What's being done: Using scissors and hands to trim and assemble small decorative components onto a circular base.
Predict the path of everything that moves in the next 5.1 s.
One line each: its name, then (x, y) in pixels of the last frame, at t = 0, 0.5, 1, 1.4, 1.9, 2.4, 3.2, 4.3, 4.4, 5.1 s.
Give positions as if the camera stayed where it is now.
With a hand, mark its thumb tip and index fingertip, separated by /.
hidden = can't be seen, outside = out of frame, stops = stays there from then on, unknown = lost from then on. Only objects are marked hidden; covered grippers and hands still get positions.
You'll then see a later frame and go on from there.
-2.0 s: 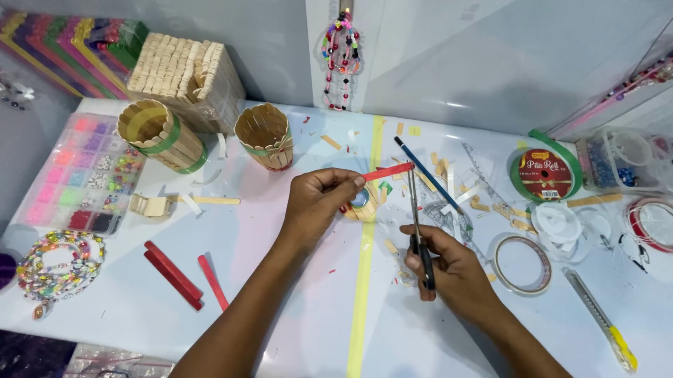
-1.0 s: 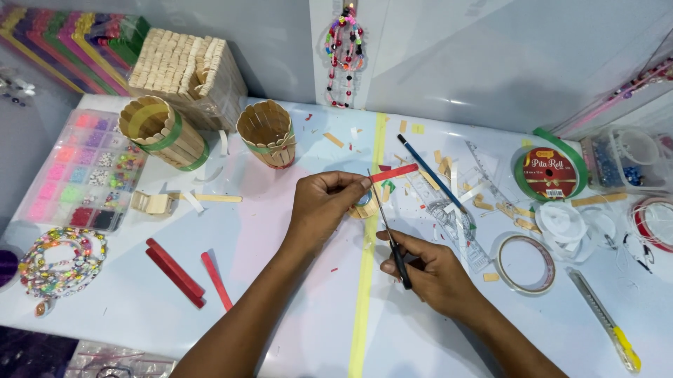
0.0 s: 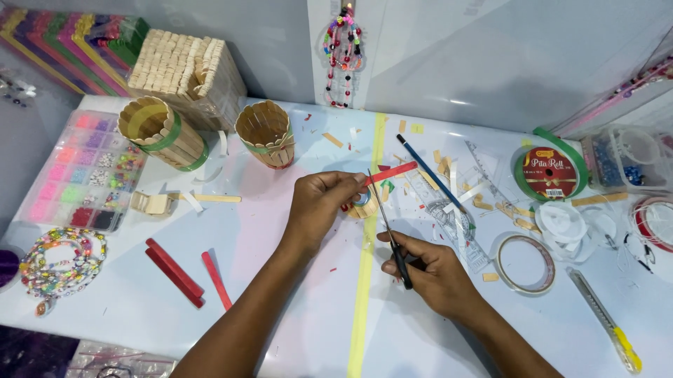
black-handled scissors: (392, 242) (392, 242) (395, 239) (402, 238) (404, 240) (403, 243) (419, 235) (426, 253) stops
red craft stick: (393, 172) (395, 173) (404, 182) (416, 195) (420, 198) (419, 201) (395, 169) stops
small red stick piece: hidden hidden hidden hidden hidden hidden (388, 195) (346, 158) (346, 158) (358, 168)
small dark red stick piece: (384, 167) (384, 167) (384, 167) (384, 167) (384, 167) (384, 167) (384, 167) (384, 167) (360, 141) hidden
left hand: (361, 180)/(367, 183) (367, 181)/(369, 181) (373, 192)/(379, 190) (386, 200)/(391, 200) (386, 208)/(395, 205) (386, 207)/(393, 208) (386, 196)/(387, 196) (341, 165)/(345, 159) (341, 164)/(345, 157) (354, 171)/(358, 167)
right hand: (391, 264)/(379, 237) (392, 264)/(379, 239) (388, 264)/(380, 234) (394, 255)/(385, 234) (394, 260)/(386, 242) (393, 261)/(385, 243) (404, 252)/(401, 232) (387, 152)/(383, 144) (376, 152)/(373, 143) (391, 167)/(388, 161)

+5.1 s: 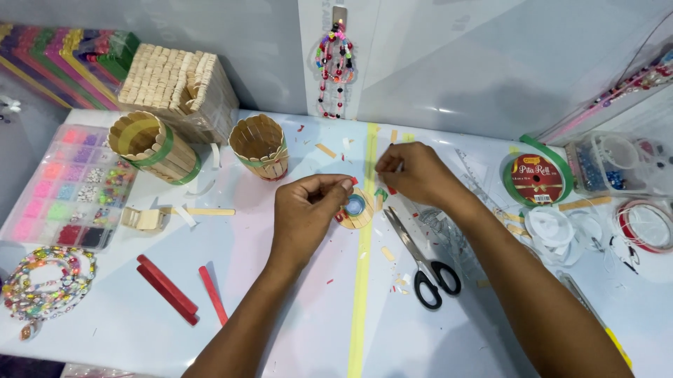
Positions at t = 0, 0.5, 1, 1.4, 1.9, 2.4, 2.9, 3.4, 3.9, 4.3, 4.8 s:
black-handled scissors: (420, 260) (420, 260) (420, 260) (420, 260) (420, 260) (421, 262) (431, 259) (450, 246) (423, 246) (422, 248) (422, 241)
small red stick piece: (352, 181) (366, 195) (391, 220) (391, 216) (389, 219) (381, 228) (376, 242) (372, 256) (368, 269) stops
left hand: (348, 184)/(352, 179) (359, 198)/(363, 188) (379, 222)/(387, 187) (376, 218)/(381, 181) (378, 222)/(380, 179) (368, 229)/(380, 221) (352, 265)/(365, 272) (384, 249)/(385, 247) (404, 238)/(395, 211) (403, 245)/(405, 247) (404, 250)/(404, 241)
right hand: (384, 177)/(380, 171) (419, 203)/(410, 201) (400, 221)/(389, 219) (396, 221)/(387, 219) (400, 228)/(390, 227) (429, 291)/(431, 259) (447, 294)/(446, 259) (453, 282)/(457, 245) (425, 272)/(436, 240) (435, 269)/(440, 237) (437, 262)/(438, 228)

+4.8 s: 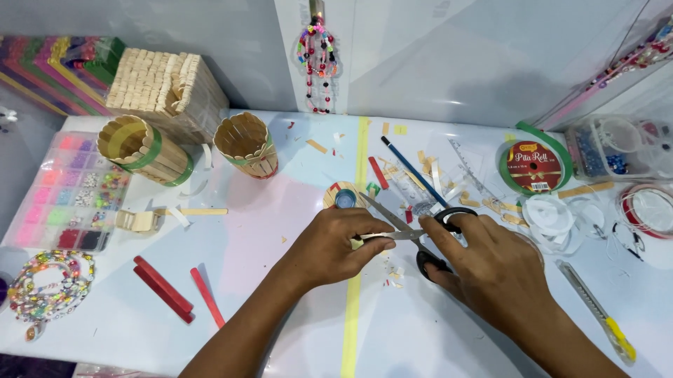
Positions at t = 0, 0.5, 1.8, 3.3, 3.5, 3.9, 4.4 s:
black-handled scissors: (412, 234) (414, 233) (422, 228) (465, 198) (495, 185) (473, 185) (459, 194)
left hand: (392, 243)/(393, 235) (385, 235)/(387, 236) (382, 229)/(388, 211) (365, 206)/(369, 211) (363, 206)/(360, 220) (390, 232)/(393, 241) (422, 282)/(434, 274)
right hand: (428, 255)/(427, 220) (429, 251)/(429, 219) (438, 244)/(436, 211) (474, 222)/(487, 179) (485, 214)/(509, 168) (461, 218)/(480, 171) (451, 222)/(469, 181)

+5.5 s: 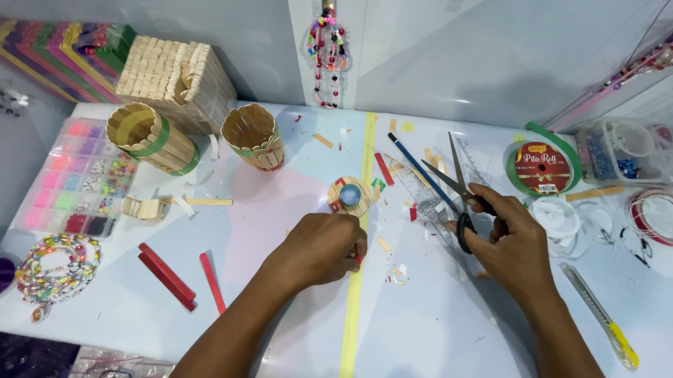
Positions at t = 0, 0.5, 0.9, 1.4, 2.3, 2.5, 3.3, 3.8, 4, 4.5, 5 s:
black-handled scissors: (465, 195) (462, 197) (470, 202) (432, 233) (413, 242) (406, 250) stops
small red stick piece: (359, 258) (342, 209) (329, 169) (360, 187) (371, 192) (374, 194) (376, 196) (375, 197) (376, 198) (379, 203) (383, 206)
left hand: (350, 265)/(358, 256) (370, 249)/(371, 248) (327, 169)/(325, 166) (354, 189)/(355, 183) (368, 193)/(363, 175) (372, 197)/(368, 177) (372, 198)/(366, 176) (370, 200)/(362, 172) (371, 201)/(359, 170) (373, 207)/(361, 174) (376, 211)/(364, 177)
right hand: (464, 225)/(474, 185) (456, 229)/(471, 185) (467, 225)/(468, 194) (421, 258)/(427, 216) (405, 267)/(397, 236) (398, 274)/(388, 241) (396, 276)/(383, 242) stops

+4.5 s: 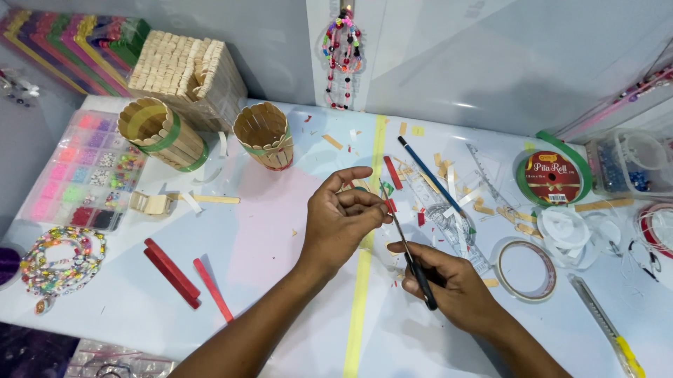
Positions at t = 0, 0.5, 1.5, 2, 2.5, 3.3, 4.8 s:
black-handled scissors: (410, 257) (409, 256) (408, 254) (407, 253) (406, 252) (404, 252) (408, 283)
left hand: (384, 210)/(372, 177) (386, 214)/(375, 179) (387, 215)/(375, 182) (385, 216)/(373, 183) (383, 213)/(373, 183) (385, 212)/(374, 183) (379, 223)/(389, 221)
right hand: (404, 280)/(390, 248) (404, 278)/(390, 247) (403, 278)/(391, 247) (402, 278)/(391, 249) (400, 280)/(390, 249) (399, 279)/(388, 247) (414, 309)/(389, 261)

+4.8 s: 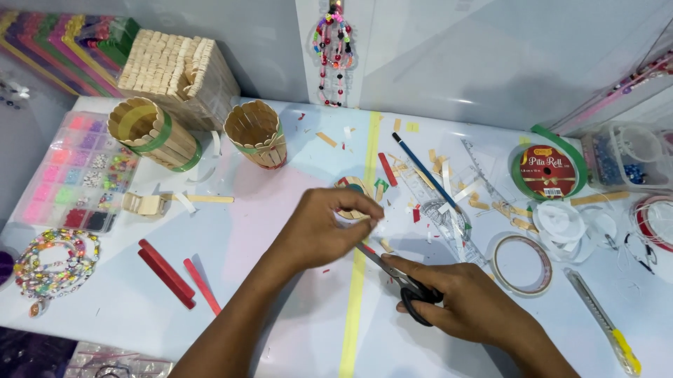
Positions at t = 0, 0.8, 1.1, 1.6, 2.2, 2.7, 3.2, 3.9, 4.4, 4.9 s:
black-handled scissors: (403, 280) (406, 280) (407, 279) (404, 285) (430, 302) (422, 250) (409, 252) stops
left hand: (372, 220)/(382, 218) (376, 253)/(386, 251) (377, 243)/(387, 243) (375, 242)/(387, 244) (380, 246)/(384, 245) (379, 199)/(383, 189) (387, 206)/(388, 195) (400, 215)/(398, 206) stops
right hand: (409, 306)/(384, 259) (414, 304)/(392, 259) (416, 305)/(393, 260) (415, 318)/(393, 272) (445, 345)/(415, 294) (413, 275)/(403, 241) (402, 279)/(390, 244) (405, 275)/(395, 239) (405, 273)/(394, 242) (401, 275)/(395, 248)

